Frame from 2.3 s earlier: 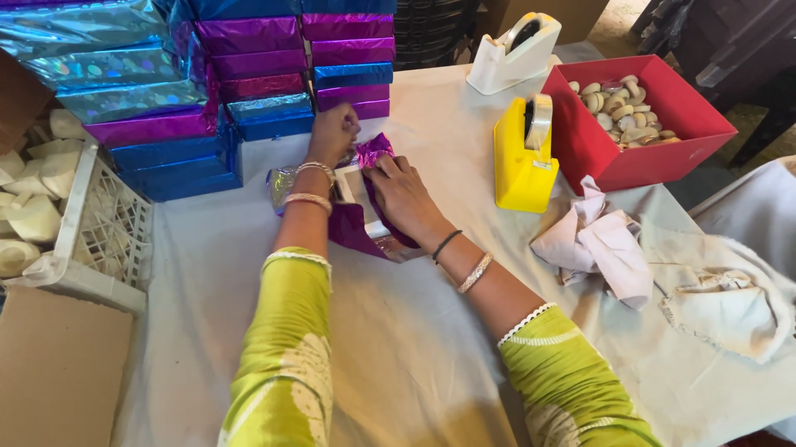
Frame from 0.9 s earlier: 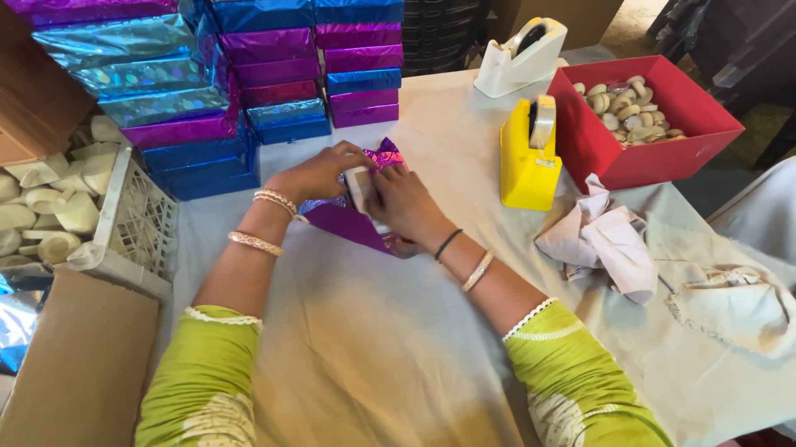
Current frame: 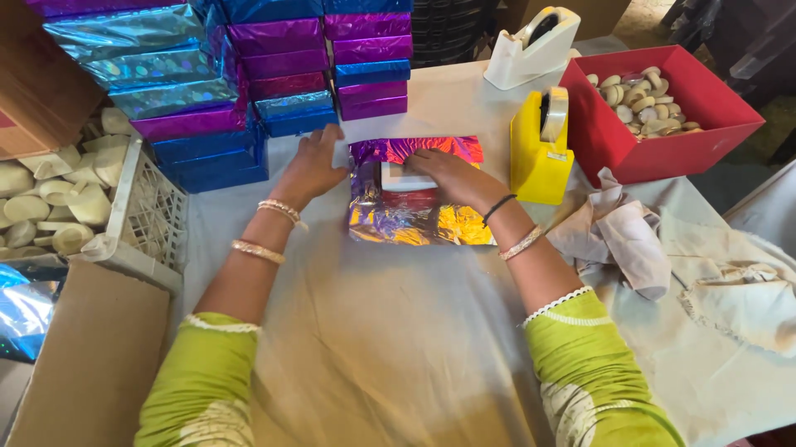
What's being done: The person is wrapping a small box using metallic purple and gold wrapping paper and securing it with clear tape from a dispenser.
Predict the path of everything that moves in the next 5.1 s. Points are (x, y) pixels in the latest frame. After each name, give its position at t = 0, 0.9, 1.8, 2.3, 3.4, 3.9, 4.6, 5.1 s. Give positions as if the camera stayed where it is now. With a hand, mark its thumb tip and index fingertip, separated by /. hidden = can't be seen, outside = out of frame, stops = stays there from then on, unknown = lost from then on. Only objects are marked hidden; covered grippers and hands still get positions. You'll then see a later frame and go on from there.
small white box: (408, 179) (416, 185) (420, 182) (428, 183) (433, 183) stops
left hand: (344, 173)/(339, 146) (382, 173)/(394, 168) (403, 197)/(409, 176) (400, 198)/(419, 173) (404, 199)/(422, 175) stops
right hand: (431, 200)/(407, 169) (447, 205)/(418, 158) (444, 189)/(428, 161) (457, 159)/(456, 149) (571, 138)/(575, 141) (575, 152)/(596, 143) (573, 175)/(581, 177) (573, 177)/(571, 183)

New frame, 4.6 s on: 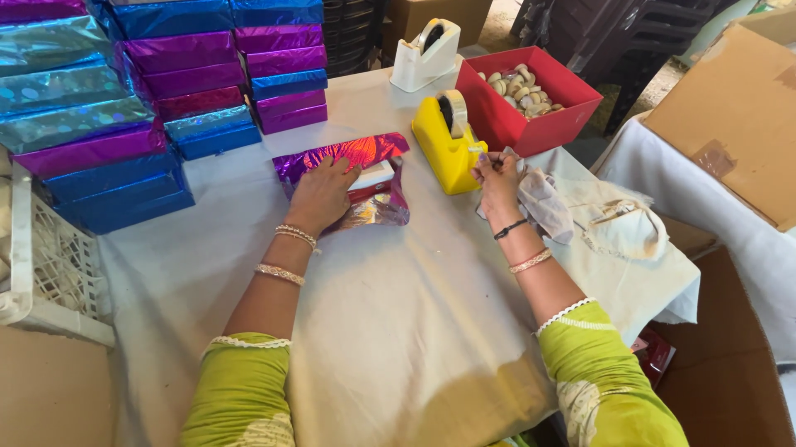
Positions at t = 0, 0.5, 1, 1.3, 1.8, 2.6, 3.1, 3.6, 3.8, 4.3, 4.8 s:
left hand: (343, 196)/(356, 169) (345, 192)/(360, 167) (342, 191)/(359, 167) (344, 191)/(359, 168) (343, 193)/(359, 168) (343, 189)/(360, 169) (343, 191)/(357, 174) (345, 193)/(350, 173) (347, 201)/(352, 164) (350, 205)/(357, 163) (351, 203)/(357, 153)
right hand: (482, 154)/(488, 155) (482, 156)/(481, 161) (478, 157)/(479, 161) (477, 159)/(478, 162) (475, 160)/(476, 163) (376, 148)/(382, 144) (362, 157)/(369, 154) (362, 166)/(369, 150) (370, 163)/(377, 138) (395, 165)/(397, 149) (443, 152)/(486, 108)

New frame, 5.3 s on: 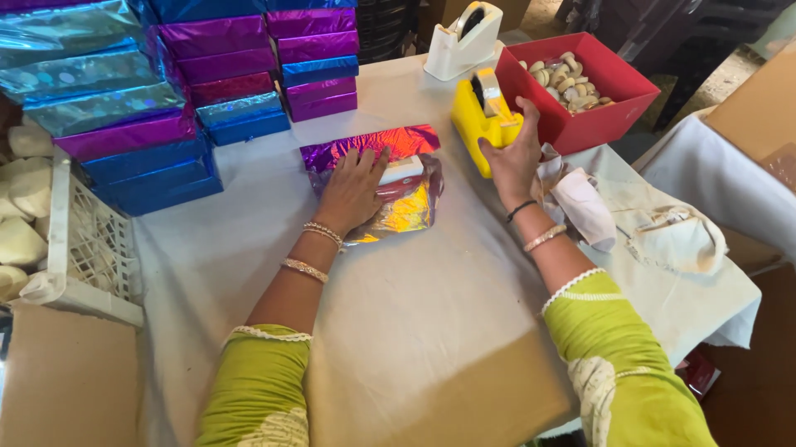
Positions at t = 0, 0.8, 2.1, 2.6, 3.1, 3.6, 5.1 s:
metallic purple wrapping paper: (376, 180) (379, 176) (378, 160) (376, 163) (374, 165) (378, 166) (383, 162)
left hand: (377, 196)/(386, 147) (368, 191)/(388, 149) (358, 151)/(352, 148) (351, 162)/(333, 157) (342, 152)/(332, 151) (373, 165)/(364, 156) (369, 160)/(394, 149)
right hand: (480, 139)/(523, 99) (434, 123)/(441, 103) (407, 154)/(401, 153) (412, 183)/(415, 170) (409, 169)/(419, 158) (411, 166)/(419, 156) (424, 142)/(433, 134)

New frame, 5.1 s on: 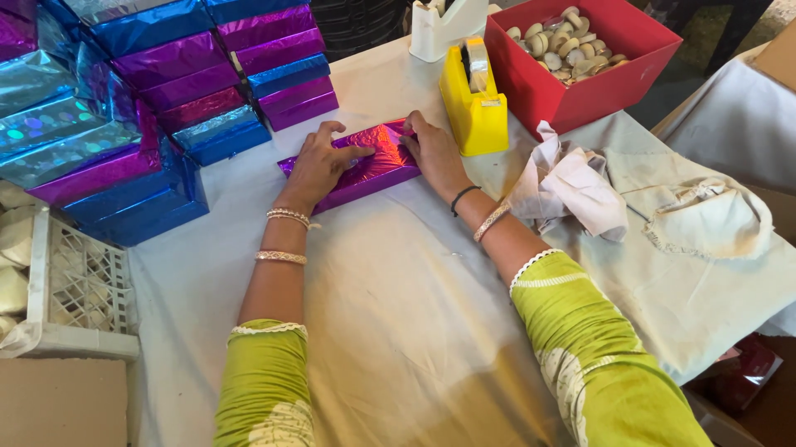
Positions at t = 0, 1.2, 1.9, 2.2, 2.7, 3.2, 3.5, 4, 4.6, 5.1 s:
left hand: (346, 163)/(371, 149) (345, 159)/(352, 144) (288, 206)/(284, 206) (339, 190)/(342, 168) (387, 201)/(360, 159) (399, 195)/(373, 150) (405, 192)/(380, 145) stops
right hand: (402, 138)/(411, 128) (383, 168)/(371, 156) (380, 170)/(368, 158) (381, 169)/(371, 160) (385, 168)/(368, 156) (402, 150)/(382, 144) (414, 137)/(402, 125) (511, 82)/(515, 85) (494, 79)/(498, 79) (514, 83)/(520, 78)

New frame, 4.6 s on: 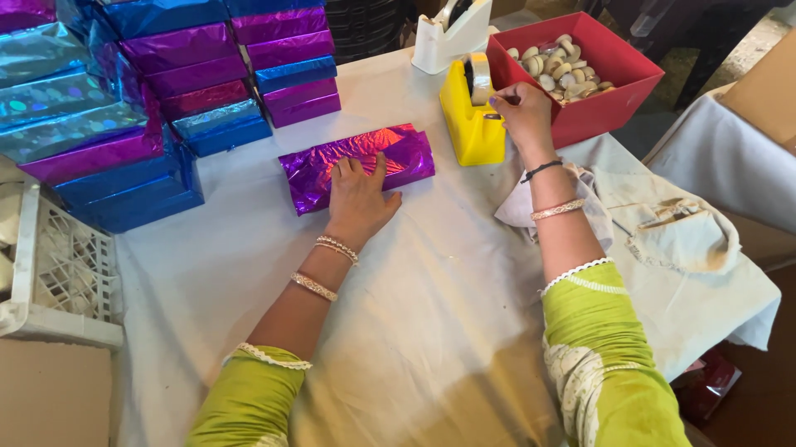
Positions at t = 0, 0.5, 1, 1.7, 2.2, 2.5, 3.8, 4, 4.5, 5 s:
left hand: (400, 196)/(379, 153) (405, 194)/(384, 150) (402, 196)/(382, 151) (400, 196)/(381, 152) (399, 196)/(380, 151) (402, 198)/(384, 151) (400, 200)/(381, 158) (400, 201)/(380, 155) (383, 175)/(366, 141) (377, 165)/(349, 142)
right hand: (492, 97)/(495, 97) (509, 102)/(515, 98) (516, 115)/(528, 112) (511, 128)/(514, 128) (501, 145)/(506, 147) (460, 124)/(465, 123) (373, 154)/(372, 129) (374, 149)/(378, 131) (408, 131)/(432, 153) (399, 168)/(413, 174)

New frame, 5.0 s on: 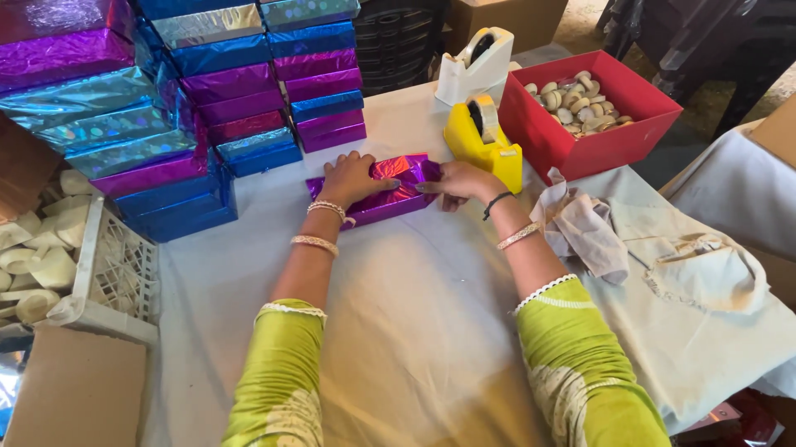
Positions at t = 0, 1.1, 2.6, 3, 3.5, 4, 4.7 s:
metallic purple wrapping paper: (378, 189) (392, 177) stops
left hand: (397, 188)/(372, 166) (389, 153)/(363, 128) (376, 138)/(354, 100) (387, 149)/(353, 98) (387, 145)/(358, 102) (383, 139)/(368, 116) (381, 134)/(366, 121)
right hand: (417, 192)/(431, 197) (405, 155)/(404, 120) (397, 148)/(398, 131) (397, 146)/(402, 130) (411, 137)/(420, 122) (404, 137)/(411, 117) (392, 151)/(384, 135)

